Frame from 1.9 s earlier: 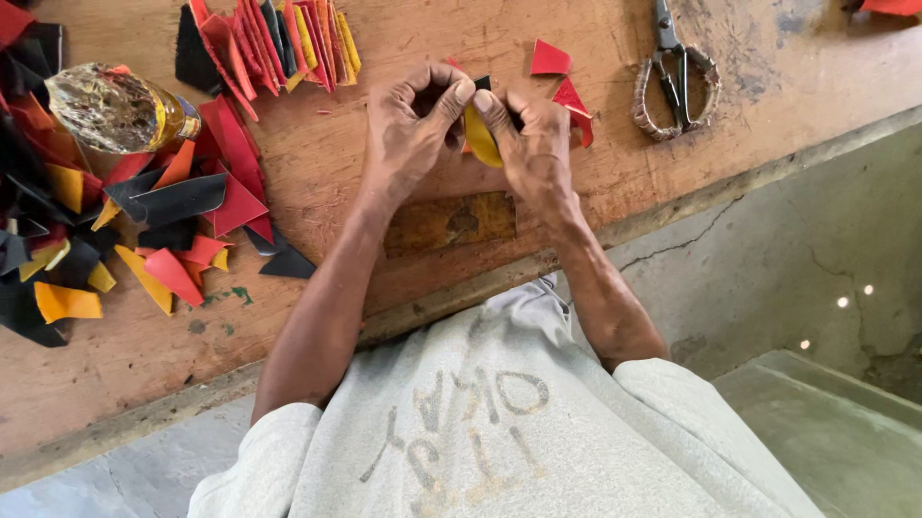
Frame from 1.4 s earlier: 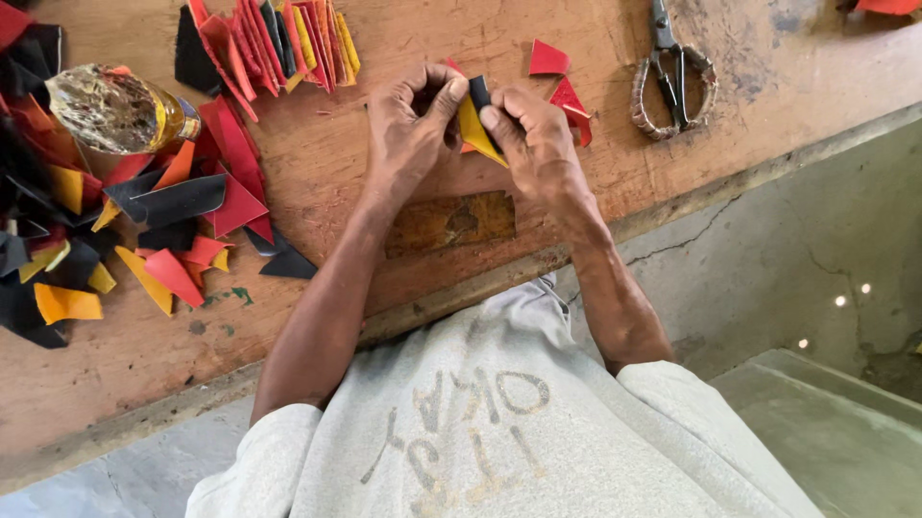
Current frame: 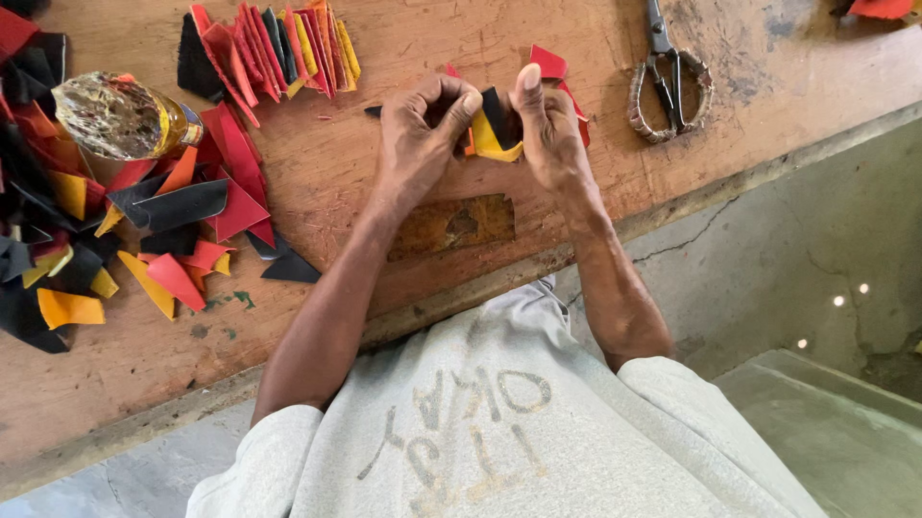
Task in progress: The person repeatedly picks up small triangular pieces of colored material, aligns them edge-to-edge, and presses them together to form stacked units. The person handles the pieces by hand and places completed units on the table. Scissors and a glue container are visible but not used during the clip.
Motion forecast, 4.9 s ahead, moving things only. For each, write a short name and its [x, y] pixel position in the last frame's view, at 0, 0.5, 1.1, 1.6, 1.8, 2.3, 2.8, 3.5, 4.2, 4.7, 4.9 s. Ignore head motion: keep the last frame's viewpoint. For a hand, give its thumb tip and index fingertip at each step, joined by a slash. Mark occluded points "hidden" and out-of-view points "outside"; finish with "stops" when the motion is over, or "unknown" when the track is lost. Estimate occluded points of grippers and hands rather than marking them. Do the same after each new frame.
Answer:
yellow and black joined piece: [491, 129] [485, 135] [472, 118] [460, 94] [465, 81] [484, 100] [481, 76] hidden hidden hidden hidden
black triangular piece: [375, 111] [375, 111] [375, 111] [375, 111] [375, 111] [375, 111] [375, 111] [375, 111] [375, 111] [452, 112] [485, 77]
left hand: [474, 98]/[472, 100] [475, 95]/[474, 103] [472, 100]/[464, 97] [455, 71]/[435, 63] [474, 98]/[462, 77] [491, 125]/[483, 107] [475, 129]/[450, 81] [353, 52]/[297, 8] [385, 62]/[310, 4] [394, 83]/outside [405, 96]/outside
right hand: [520, 69]/[517, 123] [481, 122]/[501, 128] [477, 163]/[481, 145] [471, 124]/[493, 108] [476, 127]/[484, 96] [496, 120]/[505, 102] [494, 95]/[501, 79] unknown

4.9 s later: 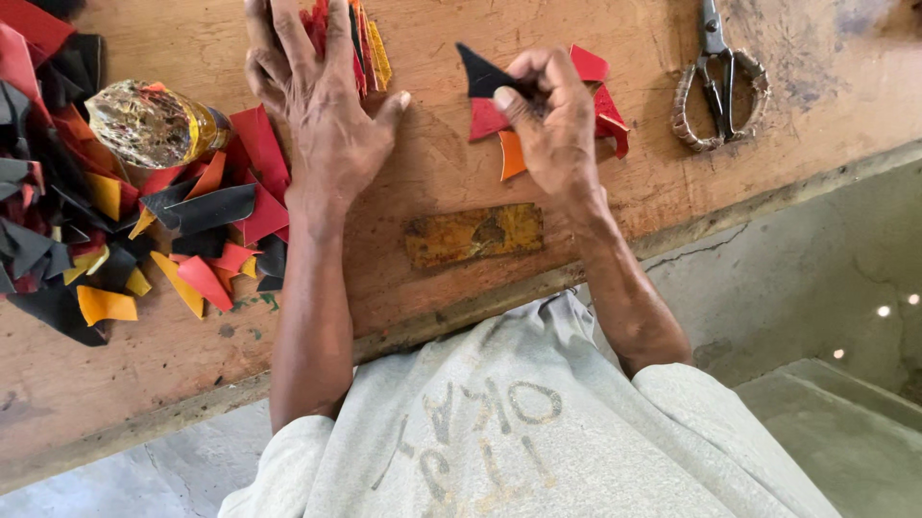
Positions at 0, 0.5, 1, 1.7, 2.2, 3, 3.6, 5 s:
black triangular piece: [486, 76] [427, 31] [451, 44] [475, 35] [479, 37] [531, 66] [482, 127] [484, 127]
orange triangular piece: [511, 155] [511, 155] [511, 155] [511, 155] [511, 155] [511, 155] [511, 155] [536, 145]
stack of red, yellow and black pieces: [339, 40] [345, 39] [385, 59] [430, 57] stops
wide black wedge piece: [197, 62] [197, 62] [197, 62] [304, 58] [344, 68] [365, 82] [357, 84] [357, 84]
left hand: [406, 95]/outside [380, 68]/outside [427, 105]/[373, 19] [296, 55]/[283, 16] [371, 59]/[357, 62] [390, 65]/[376, 44] [476, 120]/[476, 92] [484, 136]/[485, 103]
right hand: [497, 89]/[511, 79] [450, 48]/[447, 49] [462, 54]/[463, 56] [476, 55]/[500, 51] [487, 46]/[500, 52] [544, 83]/[549, 77] [517, 128]/[526, 102] [547, 145]/[545, 122]

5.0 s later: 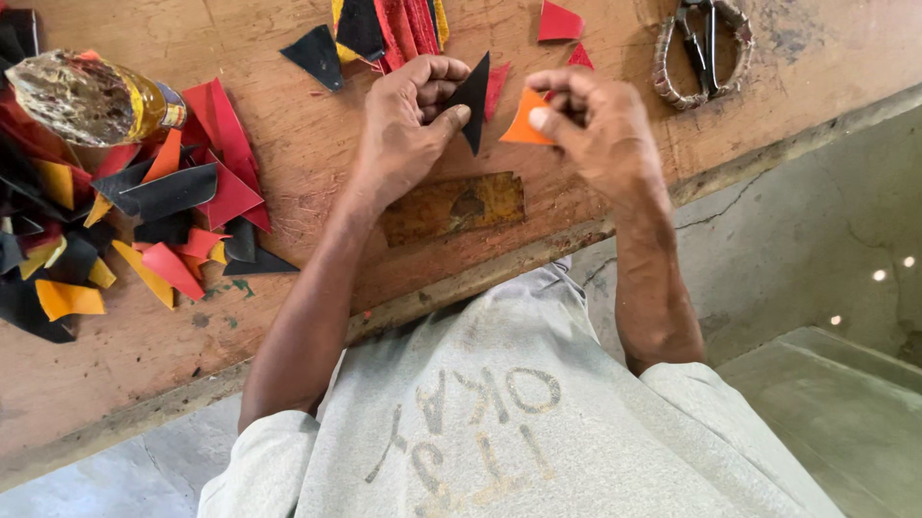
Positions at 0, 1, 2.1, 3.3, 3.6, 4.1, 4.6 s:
black triangular piece: [470, 101] [466, 83] [469, 105] [461, 131] [462, 134] [464, 145] [476, 129]
orange triangular piece: [526, 121] [502, 76] [495, 86] [498, 115] [497, 116] [492, 131] [503, 120]
left hand: [470, 111]/[470, 73] [473, 99]/[458, 51] [474, 98]/[471, 69] [468, 83]/[473, 69] [469, 87]/[474, 73] [471, 93]/[477, 84] [476, 97]/[483, 73]
right hand: [539, 118]/[536, 93] [507, 90]/[528, 51] [502, 88]/[511, 58] [495, 84]/[499, 66] [491, 88]/[495, 70] [488, 92]/[490, 83] [501, 87]/[503, 74]

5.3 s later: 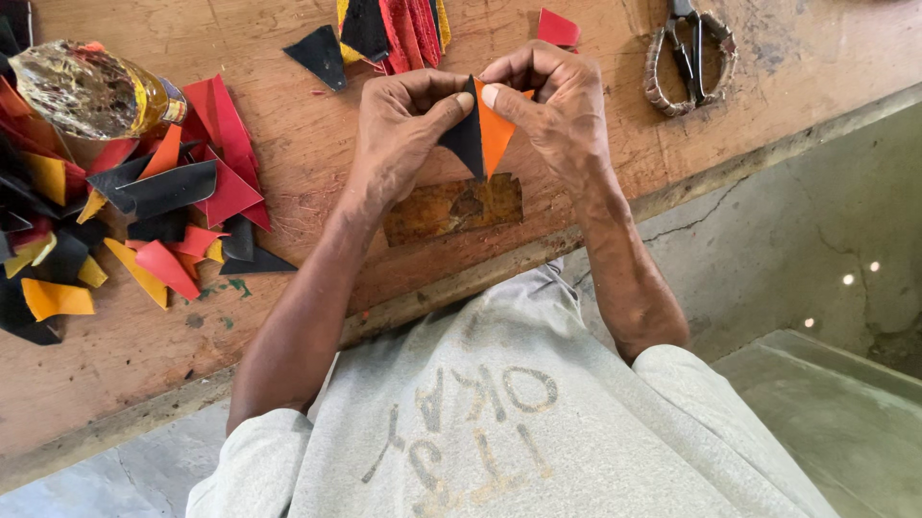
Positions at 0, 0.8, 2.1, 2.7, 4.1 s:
black triangular piece: [465, 132] [466, 141] [464, 126] [465, 122] [465, 89]
orange triangular piece: [494, 127] [496, 137] [499, 101] [495, 101] [501, 84]
left hand: [468, 98]/[473, 81] [468, 100]/[470, 101] [469, 106]/[472, 70] stops
right hand: [488, 90]/[492, 80] [485, 92]/[489, 92] [499, 111]/[489, 88] [488, 109]/[489, 93] [492, 107]/[493, 90]

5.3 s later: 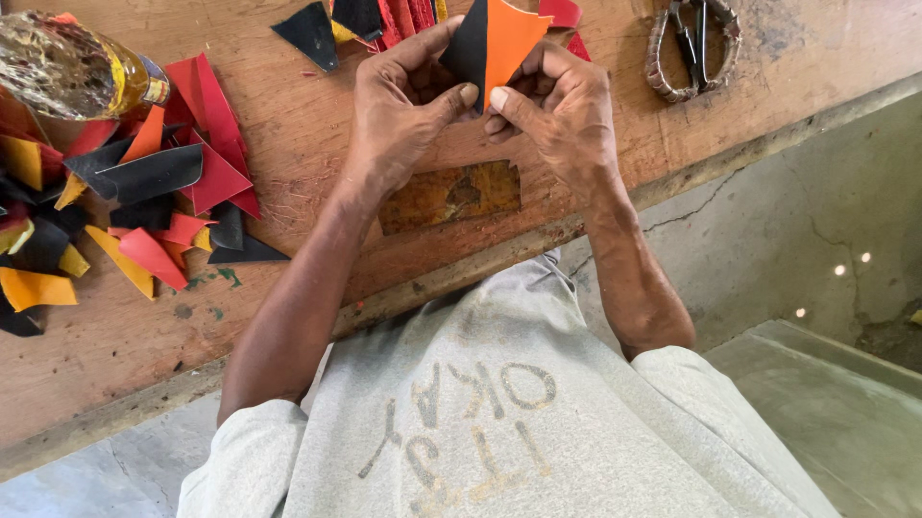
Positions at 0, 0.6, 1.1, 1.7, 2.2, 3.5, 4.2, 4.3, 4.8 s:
black triangular piece: [467, 50] [473, 48] [468, 52] [467, 41] [460, 41] [472, 49] [473, 72] [473, 93] [467, 136]
orange triangular piece: [511, 39] [517, 35] [513, 39] [514, 27] [498, 25] [506, 52] [506, 75] [502, 85] [492, 125]
left hand: [476, 91]/[463, 19] [477, 98]/[465, 21] [476, 100]/[464, 24] [479, 93]/[454, 14] [480, 92]/[453, 13] [478, 87]/[479, 71] [474, 80]/[477, 57] [476, 75]/[479, 55] [483, 75]/[480, 72]
right hand: [497, 88]/[499, 78] [499, 97]/[496, 65] [494, 100]/[495, 69] [492, 86]/[496, 66] [484, 97]/[496, 71] [486, 87]/[491, 57] [497, 70]/[497, 57] [503, 65]/[499, 65] [479, 103]/[480, 90]

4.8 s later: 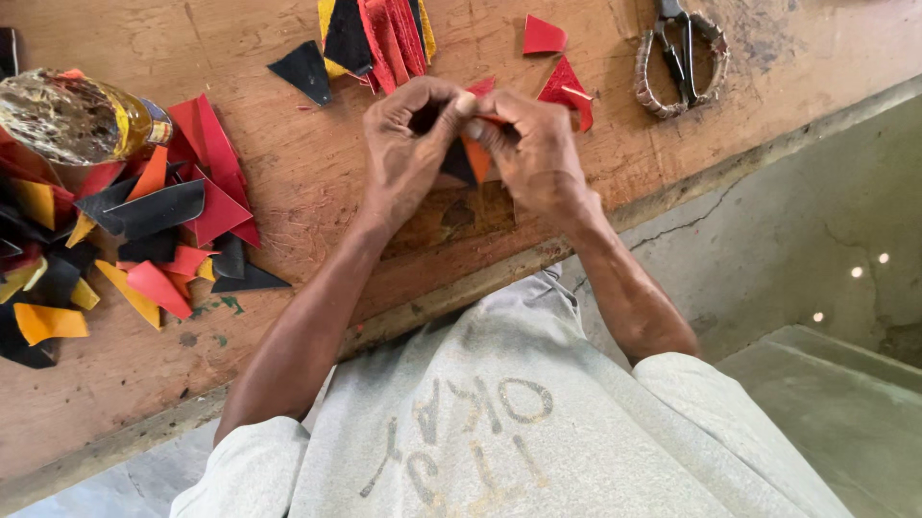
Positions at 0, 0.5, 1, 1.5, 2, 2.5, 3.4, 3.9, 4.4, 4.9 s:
black triangular piece: [457, 158] [436, 150] [445, 124] [520, 30] hidden hidden hidden hidden hidden hidden
orange triangular piece: [480, 147] [467, 130] [482, 115] [565, 13] hidden hidden hidden hidden hidden hidden
stack of red, yellow and black pieces: [377, 37] [377, 37] [377, 37] [377, 37] [377, 37] [377, 37] [389, 20] [384, 7] [371, 24] [367, 43]
small yellow piece: hidden hidden hidden outside outside outside [433, 6] outside [485, 117] [510, 141]
left hand: [467, 102]/[465, 99] [437, 78]/[434, 80] [466, 112]/[460, 110] [459, 99]/[453, 92] [317, 31]/outside [425, 75]/[418, 25] [415, 83]/outside [387, 48]/outside [413, 106]/outside [468, 120]/[489, 89]
right hand: [466, 127]/[467, 116] [462, 171]/[474, 134] [463, 166]/[461, 129] [538, 73]/[534, 48] outside [480, 117]/[493, 75] [433, 31]/outside outside [522, 126]/[509, 121] [507, 156]/[516, 136]

